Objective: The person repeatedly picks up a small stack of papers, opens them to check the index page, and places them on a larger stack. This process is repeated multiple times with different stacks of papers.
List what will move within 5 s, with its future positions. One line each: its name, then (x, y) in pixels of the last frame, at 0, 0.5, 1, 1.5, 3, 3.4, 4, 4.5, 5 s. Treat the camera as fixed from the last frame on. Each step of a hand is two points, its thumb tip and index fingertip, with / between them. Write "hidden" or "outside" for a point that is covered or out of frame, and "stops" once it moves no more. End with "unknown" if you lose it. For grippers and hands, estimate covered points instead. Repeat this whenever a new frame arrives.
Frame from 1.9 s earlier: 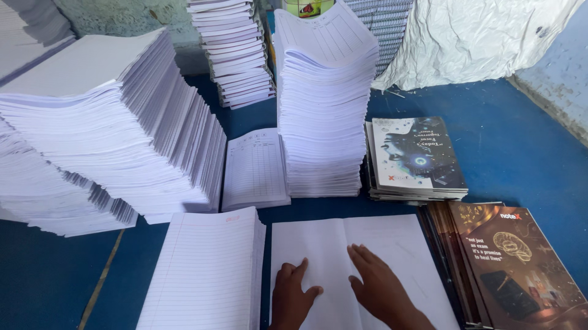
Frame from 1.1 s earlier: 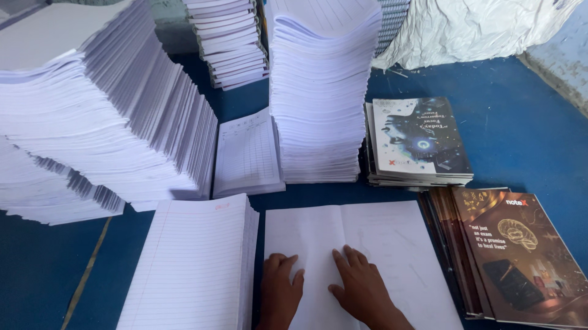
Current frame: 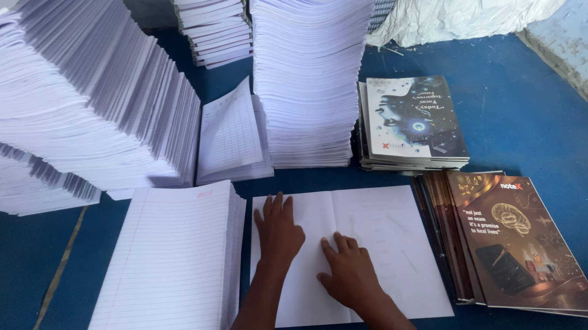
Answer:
left hand: (291, 228)/(287, 199) (301, 212)/(306, 190) (308, 206)/(312, 192) (310, 202)/(310, 193) (285, 239)/(295, 251) (308, 247)/(308, 263) (320, 249)/(320, 257) (316, 247)/(318, 258) (313, 246)/(316, 254)
right hand: (322, 279)/(326, 243) (321, 279)/(324, 242) (321, 279)/(321, 242) (320, 281)/(320, 244) (321, 275)/(322, 246) (322, 258)/(325, 247) (314, 242)/(322, 236) (323, 236)/(322, 235) (323, 228)/(324, 240)

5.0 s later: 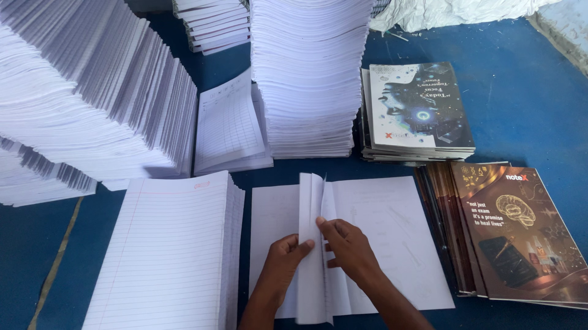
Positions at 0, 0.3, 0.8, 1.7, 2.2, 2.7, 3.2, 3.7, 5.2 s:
folded white index sheet: (342, 246) (341, 245) (344, 245) (342, 246) (343, 250) (339, 261) stops
bundle of ruled pages: (163, 250) (163, 250) (163, 250) (163, 250) (163, 250) (163, 250) (163, 250) (167, 262) (207, 244)
left hand: (312, 239)/(315, 248) (288, 239)/(293, 236) (272, 243)/(278, 216) (309, 244)/(277, 218) (272, 246)/(264, 205) (277, 265)/(264, 242) (278, 263)/(265, 239) (283, 250)/(270, 235) (287, 262)/(268, 244)
right hand: (322, 221)/(323, 233) (328, 230)/(330, 241) (323, 229)/(325, 239) (324, 217)/(303, 237) (317, 259)/(320, 243) (322, 260)/(323, 243) (312, 238)/(317, 218) (224, 237)/(232, 232) (233, 226)/(246, 207)

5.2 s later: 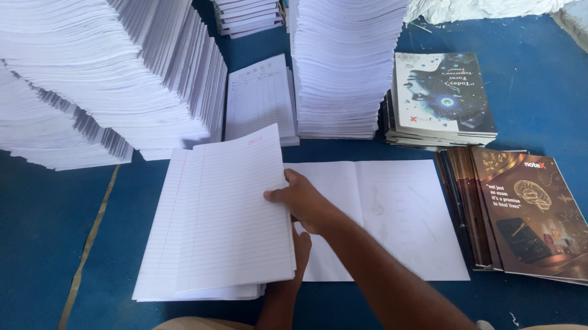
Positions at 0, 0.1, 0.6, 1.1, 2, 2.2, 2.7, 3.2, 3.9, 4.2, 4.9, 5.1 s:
folded white index sheet: (367, 218) (367, 218) (367, 218) (367, 218) (367, 218) (367, 218) (328, 221) (334, 216) (366, 211) (374, 213) (409, 215) (410, 216)
bundle of ruled pages: (237, 211) (243, 206) (326, 181) (413, 203) (413, 217) (412, 218) (411, 217) (408, 219) (410, 216) (421, 216) hidden hidden
left hand: (306, 237)/(288, 220) (308, 234)/(293, 219) (308, 219)/(295, 208) (296, 237)/(284, 211) (295, 236)/(283, 211) (295, 236)/(283, 211) (295, 235)/(283, 211) (307, 215)/(302, 197) (344, 207)/(328, 180) (338, 225)/(342, 212) (366, 260)/(369, 233) (367, 260)/(370, 232)
right hand: (265, 193)/(274, 180) (271, 188)/(278, 172) (358, 172)/(355, 157) (438, 190)/(435, 174) (436, 209)/(436, 189) (435, 208)/(435, 191) (433, 208)/(436, 193) (430, 208)/(432, 198) (430, 207)/(434, 197) (429, 208)/(433, 197) (445, 184)/(432, 195) (440, 180)/(430, 191)

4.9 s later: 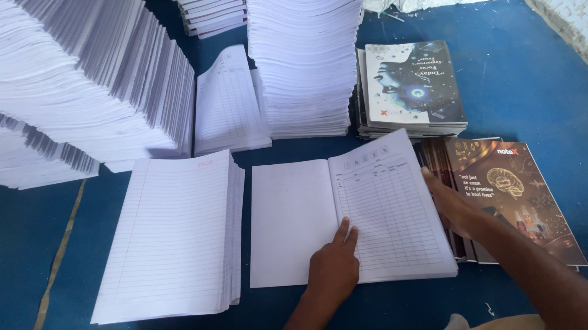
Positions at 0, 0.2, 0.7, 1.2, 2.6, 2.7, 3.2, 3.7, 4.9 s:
folded white index sheet: (390, 211) (391, 212) (395, 210) (382, 188) (371, 189) (368, 188) (350, 194) (352, 221) (353, 223)
left hand: (349, 259)/(352, 231) (350, 259)/(353, 230) (344, 238)/(339, 217) (329, 207)/(338, 206) (326, 216)/(330, 209) (323, 214)/(328, 209) (311, 207)/(318, 206) (312, 221)/(318, 220) (324, 227)/(312, 204)
right hand: (426, 176)/(415, 188) (420, 173)/(412, 184) (413, 195)/(407, 186) (410, 181)/(402, 167) (395, 200)/(389, 189) (393, 199)/(387, 190) (387, 186)/(385, 180) (378, 206)/(383, 186) (380, 214)/(384, 210)

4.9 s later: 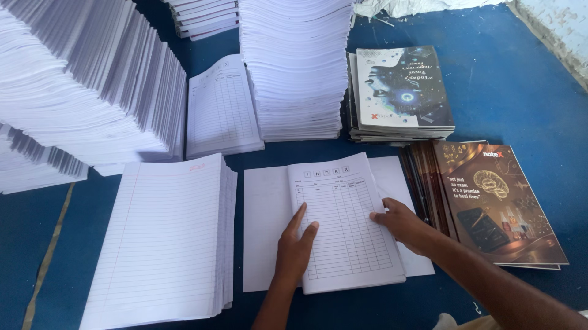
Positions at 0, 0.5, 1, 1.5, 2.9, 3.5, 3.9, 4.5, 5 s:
folded white index sheet: (345, 225) (345, 225) (344, 217) (345, 219) (350, 212) (412, 138) (459, 14) outside outside
left hand: (316, 229)/(303, 207) (316, 237)/(294, 203) (309, 228)/(315, 226) (309, 228)/(315, 226) (293, 218)/(309, 224) (307, 216)/(311, 234) (309, 215)/(310, 236) (308, 218)/(310, 232) (309, 221)/(303, 229)
right hand: (371, 215)/(375, 211) (371, 215)/(375, 211) (372, 207)/(371, 201) (373, 232)/(380, 227) (394, 241)/(399, 235) (475, 197)/(470, 186) (517, 107)/(501, 117) outside outside

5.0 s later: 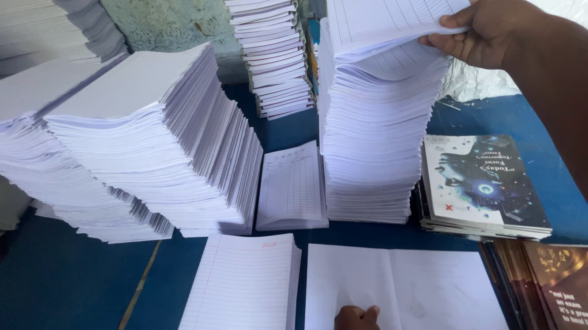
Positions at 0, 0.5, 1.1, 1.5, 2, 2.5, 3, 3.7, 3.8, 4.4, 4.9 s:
folded white index sheet: (395, 18) (390, 30) (389, 38) (382, 43) stops
left hand: (372, 308)/(366, 317) (376, 310)/(367, 320) (375, 312)/(368, 321) (376, 315)/(371, 326) (376, 313)/(378, 329) (377, 310)/(379, 329) (377, 309)/outside (377, 311)/outside (377, 312)/outside outside/(354, 329) outside/(330, 311)
right hand: (449, 17)/(444, 24) (435, 31)/(437, 34) (435, 39)/(439, 39) (421, 53)/(427, 27) (423, 60)/(448, 48) (434, 124)/(461, 95) (430, 239)/(444, 215) outside/(406, 315) outside/(402, 316) outside/(403, 316) outside/(405, 310)

